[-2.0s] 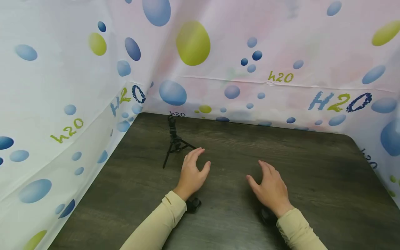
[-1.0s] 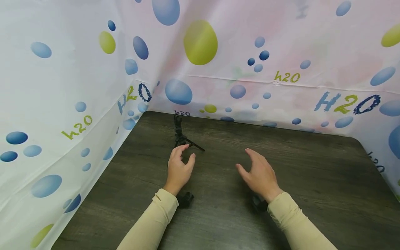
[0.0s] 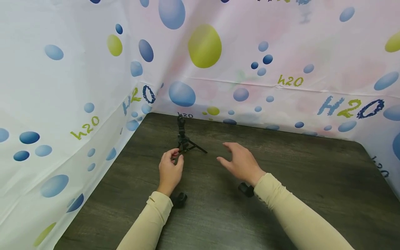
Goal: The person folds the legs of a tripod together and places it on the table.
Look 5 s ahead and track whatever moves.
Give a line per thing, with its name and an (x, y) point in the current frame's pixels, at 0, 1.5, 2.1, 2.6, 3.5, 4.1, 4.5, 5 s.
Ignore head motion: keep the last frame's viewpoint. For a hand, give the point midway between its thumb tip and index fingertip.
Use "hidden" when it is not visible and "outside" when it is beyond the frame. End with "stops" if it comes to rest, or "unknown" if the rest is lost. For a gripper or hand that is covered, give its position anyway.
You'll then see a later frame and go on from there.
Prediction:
left hand: (180, 153) (174, 154) (174, 157) (172, 158) (173, 162) stops
right hand: (220, 152) (188, 128) (182, 122) stops

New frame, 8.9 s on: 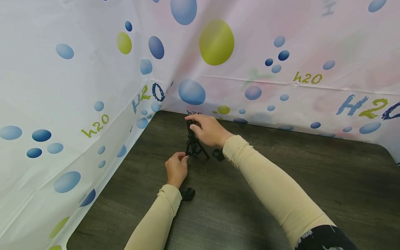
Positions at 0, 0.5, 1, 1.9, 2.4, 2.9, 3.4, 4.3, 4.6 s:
right hand: (187, 122) (187, 122) (186, 121) (186, 122) (185, 123) (185, 123) (188, 122) (200, 151) (200, 152)

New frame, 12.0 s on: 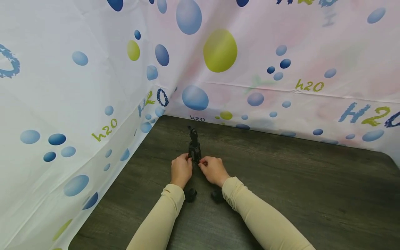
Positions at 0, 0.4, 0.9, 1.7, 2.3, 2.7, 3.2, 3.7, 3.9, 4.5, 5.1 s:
left hand: (190, 156) (190, 155) (191, 155) (195, 131) (196, 133) (196, 133) (195, 132) (193, 132) (193, 131) (190, 129) (178, 128)
right hand: (199, 164) (197, 164) (197, 166) (203, 153) (200, 154) stops

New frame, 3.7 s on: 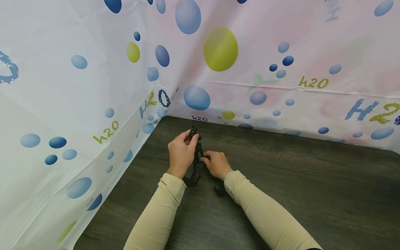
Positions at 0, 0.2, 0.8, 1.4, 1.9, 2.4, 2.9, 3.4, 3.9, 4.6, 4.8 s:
small black tripod: (198, 149) (198, 148) (197, 147) (191, 146) (190, 148) (191, 149) (192, 150) (192, 152) (192, 155) stops
left hand: (195, 133) (195, 132) (191, 130) (179, 129) (174, 130) (172, 133) (172, 136) (171, 141) (171, 145) (171, 148) (172, 148)

